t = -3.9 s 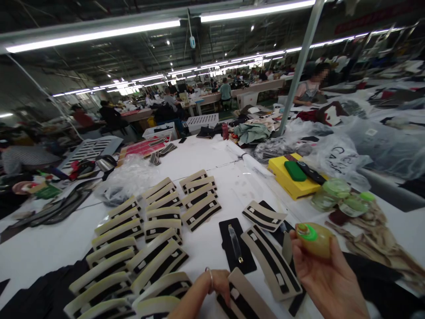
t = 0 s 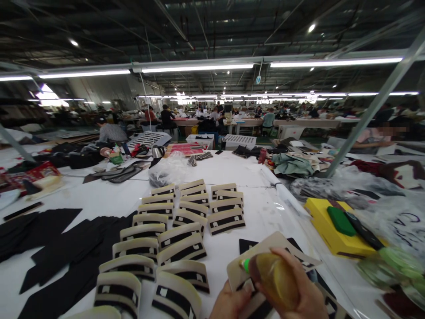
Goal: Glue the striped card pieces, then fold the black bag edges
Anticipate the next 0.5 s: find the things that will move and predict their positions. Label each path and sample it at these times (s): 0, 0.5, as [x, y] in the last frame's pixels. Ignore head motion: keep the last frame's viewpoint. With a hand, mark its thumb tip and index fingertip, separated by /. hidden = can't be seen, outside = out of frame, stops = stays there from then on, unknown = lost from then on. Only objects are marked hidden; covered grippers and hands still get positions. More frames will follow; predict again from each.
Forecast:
yellow glue bottle with green cap: [274, 278] [279, 270]

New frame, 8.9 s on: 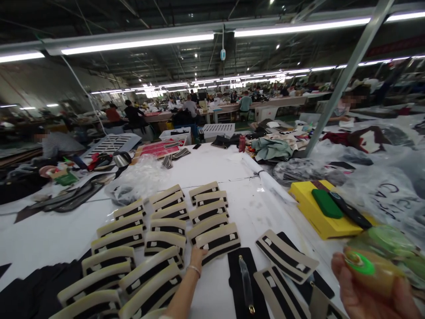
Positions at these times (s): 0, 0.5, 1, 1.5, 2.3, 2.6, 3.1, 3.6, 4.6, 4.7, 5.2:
yellow glue bottle with green cap: [372, 269] [355, 261] [373, 288] [361, 299] outside outside outside outside outside outside outside
striped card piece with black back and handle: [246, 284] [251, 284] outside outside outside hidden outside hidden hidden hidden hidden
left hand: [205, 240]/[205, 241] [247, 291]/[244, 267] [251, 307]/[247, 287] unknown
right hand: [389, 269]/[353, 254] [372, 260]/[339, 244] [394, 290]/[359, 264] [382, 303]/[342, 271] outside/[312, 296] outside/[293, 309] outside outside outside outside outside

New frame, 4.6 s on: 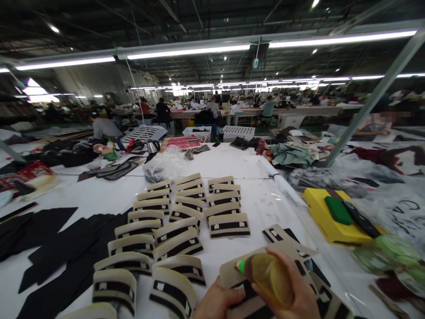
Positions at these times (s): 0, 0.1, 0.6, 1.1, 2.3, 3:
yellow glue bottle with green cap: [268, 276] [281, 268] [279, 268] [258, 280] [257, 274] [259, 275]
left hand: [245, 293]/[249, 268] [245, 294]/[248, 270] [250, 298]/[250, 273] [253, 298]/[251, 265] [254, 295]/[250, 265] [252, 294]/[246, 254]
right hand: [261, 276]/[272, 249] [267, 269]/[278, 246] [265, 268]/[275, 244] [257, 276]/[264, 249] [246, 276]/[254, 247] [248, 276]/[255, 247]

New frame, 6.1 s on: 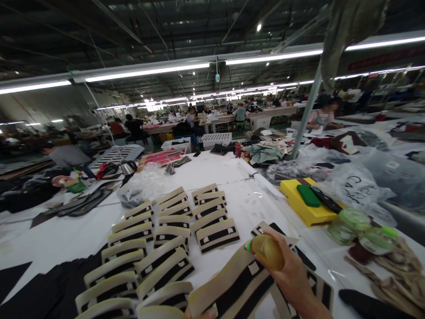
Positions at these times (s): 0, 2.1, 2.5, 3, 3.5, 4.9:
yellow glue bottle with green cap: [266, 251] [255, 258] [245, 269] [244, 270] [295, 252] [363, 230]
striped card piece with black back and handle: hidden [229, 294] [229, 299] [231, 301] hidden [221, 254]
beige card piece with black stripes: [274, 233] [274, 233] [274, 233] [274, 233] [274, 233] [284, 221]
right hand: [259, 252]/[264, 232] [247, 261]/[253, 239] [238, 275]/[243, 247] [235, 275]/[241, 248] [294, 249]/[288, 239] [371, 224]/[356, 217]

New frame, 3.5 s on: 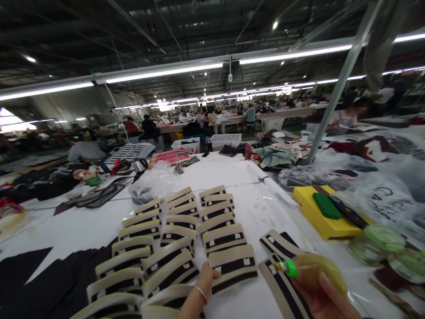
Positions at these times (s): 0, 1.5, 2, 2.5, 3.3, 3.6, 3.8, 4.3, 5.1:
yellow glue bottle with green cap: [315, 273] [402, 257] [404, 281] [376, 305] [297, 310] [289, 310] outside [283, 299] [274, 302]
beige card piece with black stripes: [283, 246] [299, 223] outside outside outside outside outside outside outside
right hand: [314, 270]/[306, 257] [414, 251]/[392, 239] outside/[390, 252] [393, 299]/[371, 279] [286, 310]/[295, 278] [276, 310]/[287, 276] outside/[273, 281] [266, 304]/[276, 271] [256, 309]/[265, 275]

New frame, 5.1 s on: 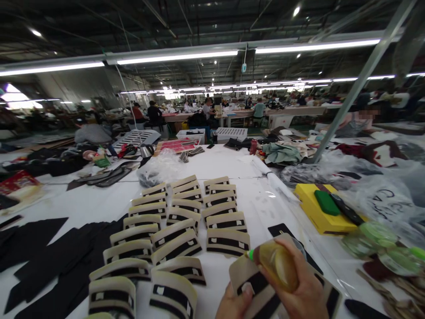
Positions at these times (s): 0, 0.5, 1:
yellow glue bottle with green cap: [276, 264] [256, 278] [263, 267]
beige card piece with black stripes: [264, 279] [264, 268] hidden
right hand: [260, 268]/[270, 245] [254, 273]/[260, 247] [250, 273]/[258, 247]

